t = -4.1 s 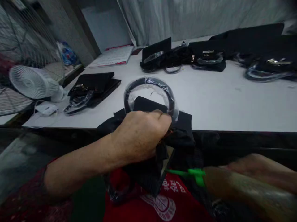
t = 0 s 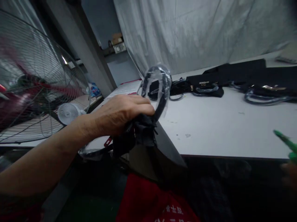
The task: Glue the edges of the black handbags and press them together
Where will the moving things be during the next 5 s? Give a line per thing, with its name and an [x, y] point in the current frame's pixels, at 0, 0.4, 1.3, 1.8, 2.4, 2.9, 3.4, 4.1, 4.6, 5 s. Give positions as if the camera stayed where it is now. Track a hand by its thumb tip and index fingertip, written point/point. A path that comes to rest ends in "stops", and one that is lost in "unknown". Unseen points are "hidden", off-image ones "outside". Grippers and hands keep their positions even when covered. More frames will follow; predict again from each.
black handbag: [148, 143] [185, 121] [183, 118] [170, 119] [161, 126] [155, 124] [151, 132] [147, 143] stops
glue bottle with green nozzle: hidden outside [223, 64] [188, 90] [161, 87] [218, 81] [241, 101] [222, 127] [212, 125] [198, 120]
left hand: [143, 123]/[150, 120] [162, 138]/[166, 139] [160, 112]/[161, 120] [151, 115]/[168, 109] [167, 107]/[169, 100] [159, 99]/[158, 99] [163, 113]/[161, 109] [161, 117]/[163, 115] [165, 126]/[165, 120] [166, 124]/[167, 121]

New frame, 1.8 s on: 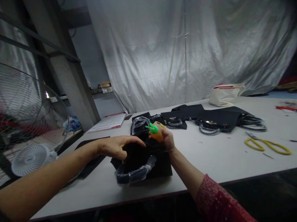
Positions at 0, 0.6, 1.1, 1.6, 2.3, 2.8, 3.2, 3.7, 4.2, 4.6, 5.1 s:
black handbag: [146, 157] [140, 165] [136, 163] [133, 171] [130, 186] [129, 189] [130, 189] [133, 187] stops
glue bottle with green nozzle: [156, 133] [138, 132] [172, 127] [188, 140] [185, 159] [179, 158] [170, 154] [166, 153] [164, 155] [164, 157] [165, 157]
left hand: [131, 156]/[144, 149] [144, 146]/[146, 139] [138, 139]/[138, 138] [142, 150]/[141, 146] [143, 153]/[145, 151] [147, 163]/[147, 155] [147, 160]/[148, 156] stops
right hand: [158, 126]/[153, 128] [139, 126]/[137, 125] [172, 123]/[168, 123] [187, 135]/[186, 133] [184, 155]/[186, 155] [178, 156]/[182, 155] [170, 154]/[174, 154] [169, 153]/[170, 153] [168, 154]/[170, 155] [168, 156]/[169, 157] [169, 158]/[169, 159]

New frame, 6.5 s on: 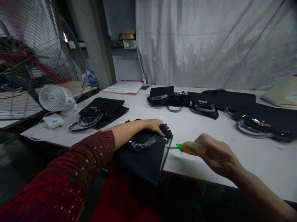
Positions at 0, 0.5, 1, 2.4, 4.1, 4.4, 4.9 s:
black handbag: [143, 155] [143, 154] [141, 154] [143, 154] [140, 156] [140, 155] [140, 149]
glue bottle with green nozzle: [192, 149] [191, 154] [192, 159] [193, 188] [195, 173] [195, 178] [234, 184]
left hand: [164, 138]/[165, 134] [163, 138]/[164, 134] [163, 138]/[166, 134] [164, 137]/[167, 134] [164, 137]/[165, 132] [164, 137]/[165, 132] [163, 122]/[162, 118]
right hand: [197, 147]/[196, 148] [197, 155]/[193, 155] [200, 165]/[192, 161] [199, 189]/[193, 184] [198, 177]/[197, 174] [196, 183]/[193, 179] [232, 186]/[239, 185]

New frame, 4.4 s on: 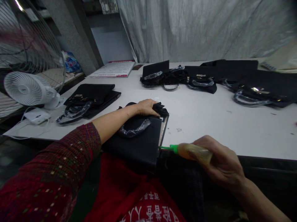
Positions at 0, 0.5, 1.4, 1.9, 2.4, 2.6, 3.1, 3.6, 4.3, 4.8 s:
black handbag: [136, 138] [134, 133] [150, 117] [149, 128] [144, 129] [144, 123] [144, 121] [142, 123] [140, 137] [139, 144]
glue bottle with green nozzle: [192, 153] [235, 155] [223, 145] [203, 135] [202, 122] [196, 125] [196, 124] [195, 131] [196, 135] [198, 135]
left hand: [160, 117]/[160, 113] [157, 101]/[156, 96] [163, 76]/[157, 72] [161, 116]/[163, 109] [159, 115]/[153, 117] [158, 113]/[150, 117] [156, 111]/[151, 113] [154, 115]/[149, 118] [144, 128]/[146, 130] [139, 141]/[149, 139]
right hand: [194, 157]/[191, 154] [233, 157]/[241, 155] [222, 146]/[225, 143] [206, 138]/[207, 135] [202, 123]/[206, 123] [197, 125]/[201, 126] [197, 125]/[202, 126] [198, 129]/[199, 130] [198, 133]/[200, 135] [203, 139]/[200, 137]

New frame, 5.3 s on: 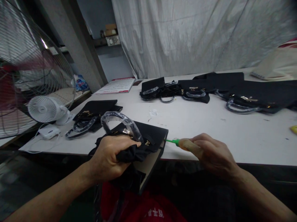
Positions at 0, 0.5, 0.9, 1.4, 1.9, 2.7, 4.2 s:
glue bottle with green nozzle: [189, 146] [189, 155] [190, 161] [190, 168] [197, 161] [186, 173] [199, 162]
left hand: [133, 155]/[142, 150] [129, 161]/[140, 153] [125, 168]/[137, 158] [124, 171]/[136, 160] [124, 173]/[135, 161] [128, 171]/[139, 160] [130, 169]/[141, 159]
right hand: [195, 151]/[191, 150] [192, 158]/[192, 158] [194, 163]/[190, 160] [194, 168]/[191, 169] [199, 162]/[195, 159] [194, 178]/[189, 177] [200, 164]/[196, 160]

